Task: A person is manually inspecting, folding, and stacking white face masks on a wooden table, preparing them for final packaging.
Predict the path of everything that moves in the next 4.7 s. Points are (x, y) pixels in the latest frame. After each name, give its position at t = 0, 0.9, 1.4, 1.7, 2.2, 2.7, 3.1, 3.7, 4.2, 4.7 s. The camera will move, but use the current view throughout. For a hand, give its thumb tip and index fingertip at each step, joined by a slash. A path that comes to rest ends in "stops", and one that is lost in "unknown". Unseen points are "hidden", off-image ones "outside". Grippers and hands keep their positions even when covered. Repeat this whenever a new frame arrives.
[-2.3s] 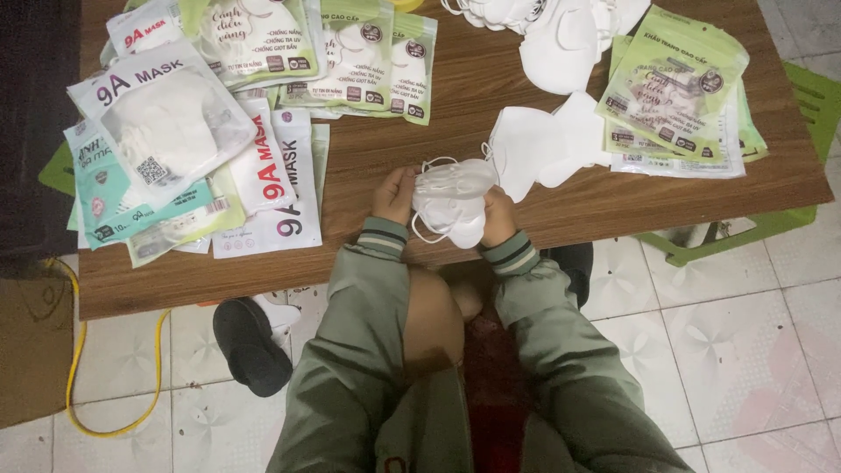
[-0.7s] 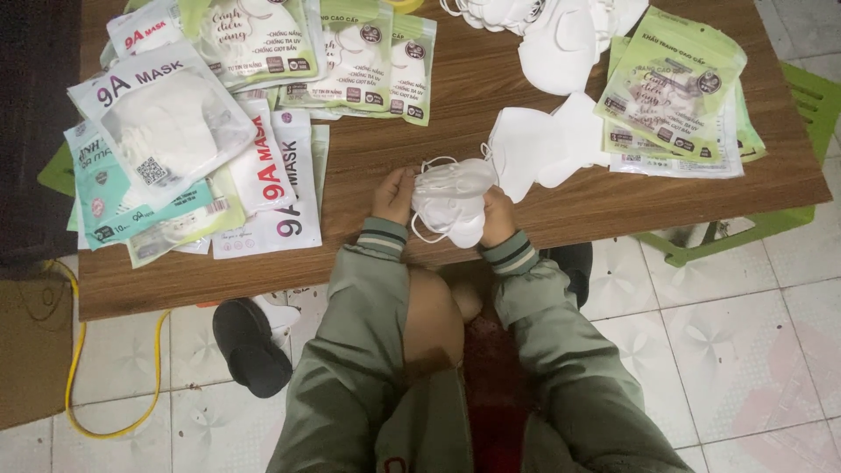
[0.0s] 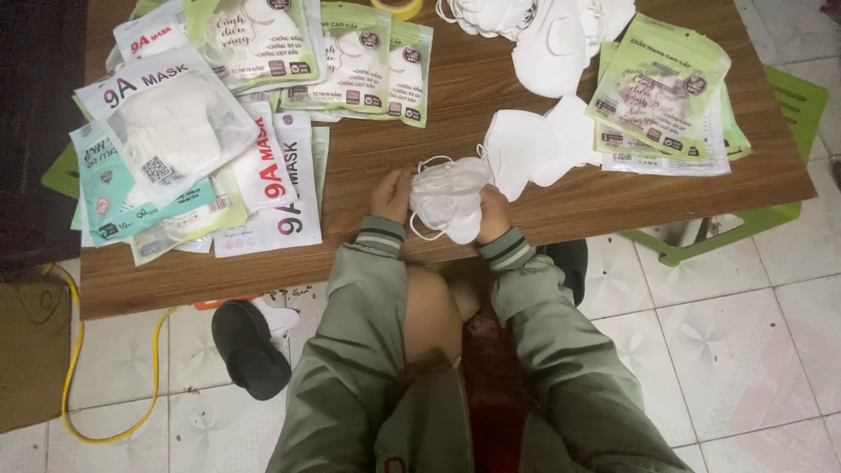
stack of white face masks: (448, 197) (446, 209) (438, 199) (434, 201) (422, 186) stops
left hand: (404, 171)/(417, 170) (401, 173)/(411, 179) (420, 188)/(415, 172) (438, 194)/(420, 180) (403, 167)/(393, 171) (390, 169)/(387, 171) stops
right hand: (447, 199)/(451, 195) (451, 177)/(451, 184) (441, 212)/(444, 196) (438, 210)/(436, 194) (458, 193)/(446, 177) (457, 194)/(451, 178) (455, 198)/(450, 188) (452, 202)/(452, 183) (451, 205)/(450, 187) (449, 202)/(451, 180)

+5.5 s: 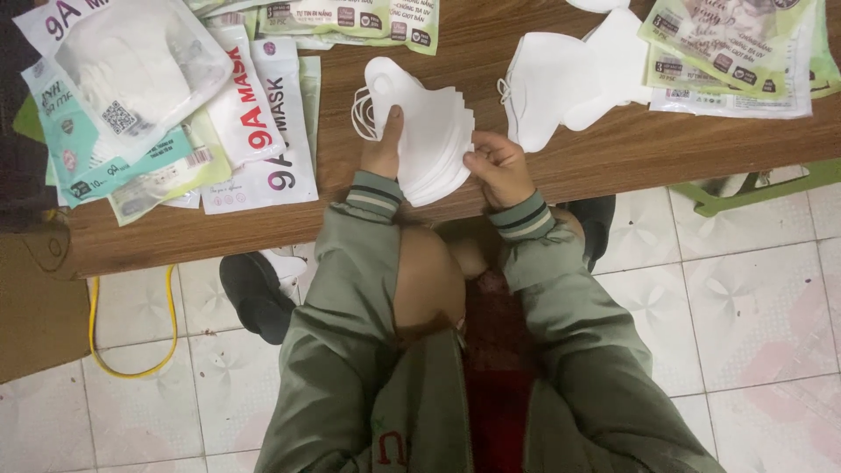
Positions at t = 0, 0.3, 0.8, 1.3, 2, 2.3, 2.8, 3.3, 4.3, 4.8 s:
left hand: (397, 112)/(391, 102) (398, 113)/(390, 105) (403, 108)/(393, 96) (406, 107)/(396, 100) (403, 110)/(391, 97) (404, 109)/(392, 98) (409, 111)/(398, 103) (413, 114)/(403, 106) (436, 125)/(410, 117) (438, 124)/(410, 111)
right hand: (465, 155)/(466, 133) (462, 152)/(464, 126) (464, 154)/(466, 128) (459, 158)/(464, 132) (462, 147)/(470, 110) (471, 150)/(470, 127) (475, 144)/(481, 102) (462, 155)/(471, 115) (457, 149)/(468, 115) (543, 143)/(552, 121)

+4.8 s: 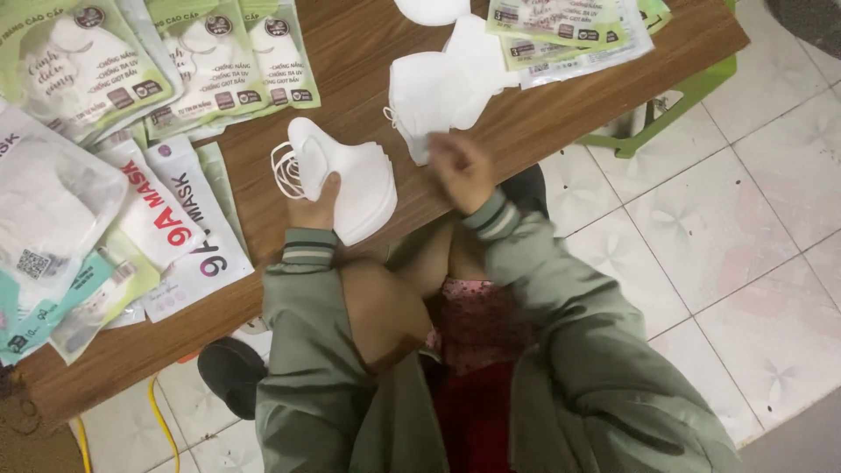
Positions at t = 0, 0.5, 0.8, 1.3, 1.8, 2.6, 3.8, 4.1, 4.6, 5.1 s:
stack of white face masks: (346, 180) (348, 177) (349, 178) (350, 178) (349, 180) (250, 184) (393, 118) stops
green and clear mask pouch: (559, 11) outside outside outside outside (327, 140) (303, 188) (304, 184) (298, 179) (293, 184)
left hand: (338, 167)/(312, 163) (334, 173)/(317, 162) (334, 174)/(314, 161) (335, 170)/(319, 164) (334, 170)/(319, 167) (215, 190)/(189, 195) (381, 196)/(354, 154) (396, 196)/(363, 168) (353, 183)/(348, 167) (342, 183)/(335, 169)
right hand: (433, 152)/(433, 131) (536, 56)/(545, 15) (544, 44)/(549, 53) (526, 54)/(548, 18) (551, 41)/(554, 37) (315, 159)/(311, 147) (399, 134)/(407, 103) (403, 129)/(413, 99) (410, 127)/(416, 99) (414, 129)/(415, 98)

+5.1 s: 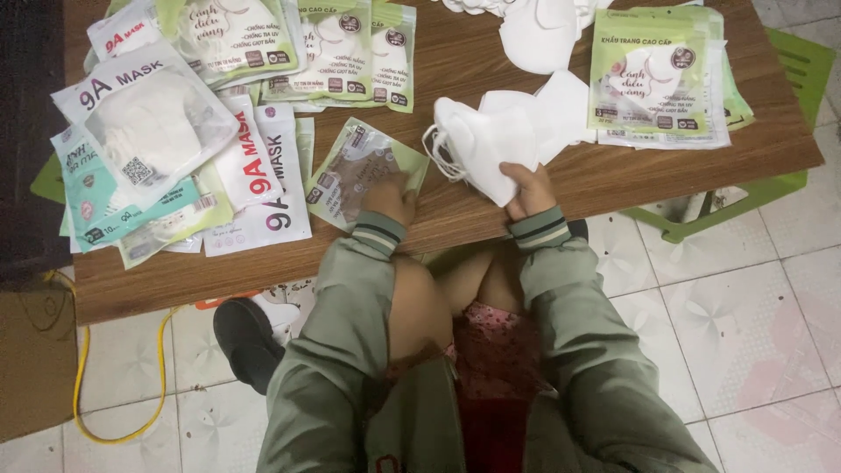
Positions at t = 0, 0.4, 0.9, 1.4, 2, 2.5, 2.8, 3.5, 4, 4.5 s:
stack of white face masks: (484, 147) (417, 189) (423, 181) (422, 182) (426, 188) (429, 188) (436, 195) (441, 194) (436, 194) (454, 181)
green and clear mask pouch: (367, 177) (366, 178) (364, 191) (360, 189) (357, 183) (355, 187) (354, 189) (361, 191) stops
left hand: (411, 189)/(407, 175) (418, 187)/(410, 173) (406, 177)/(395, 170) (393, 170)/(384, 168) (383, 168)/(381, 163) (385, 164)/(385, 178) (391, 168)/(388, 178) (404, 167)/(404, 168) (389, 163)/(390, 162) (406, 161)/(401, 160)
right hand: (497, 158)/(504, 131) (440, 196)/(426, 163) (440, 184)/(437, 166) (424, 185)/(427, 165) (445, 200)/(453, 172) (449, 198)/(452, 162) (453, 198)/(449, 170) (453, 195)/(454, 170) (458, 196)/(454, 169) (469, 189)/(470, 165)

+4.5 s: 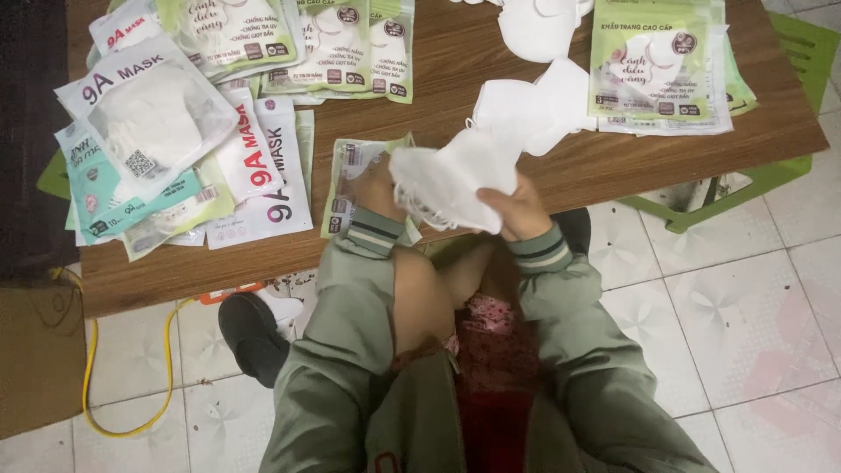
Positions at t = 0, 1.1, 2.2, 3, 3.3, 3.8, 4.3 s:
stack of white face masks: (456, 179) (434, 190) (451, 176) (425, 189) stops
left hand: (408, 160)/(403, 159) (398, 165)/(399, 163) (415, 185)/(412, 184) (397, 176)/(396, 166) (389, 175)/(393, 171) (387, 174)/(386, 170) (398, 177)/(402, 174)
right hand: (471, 187)/(472, 163) (467, 203)/(453, 164) (463, 184)/(471, 156) (425, 207)/(397, 176) (422, 210)/(391, 179) (418, 228)/(399, 194) (418, 215)/(403, 196)

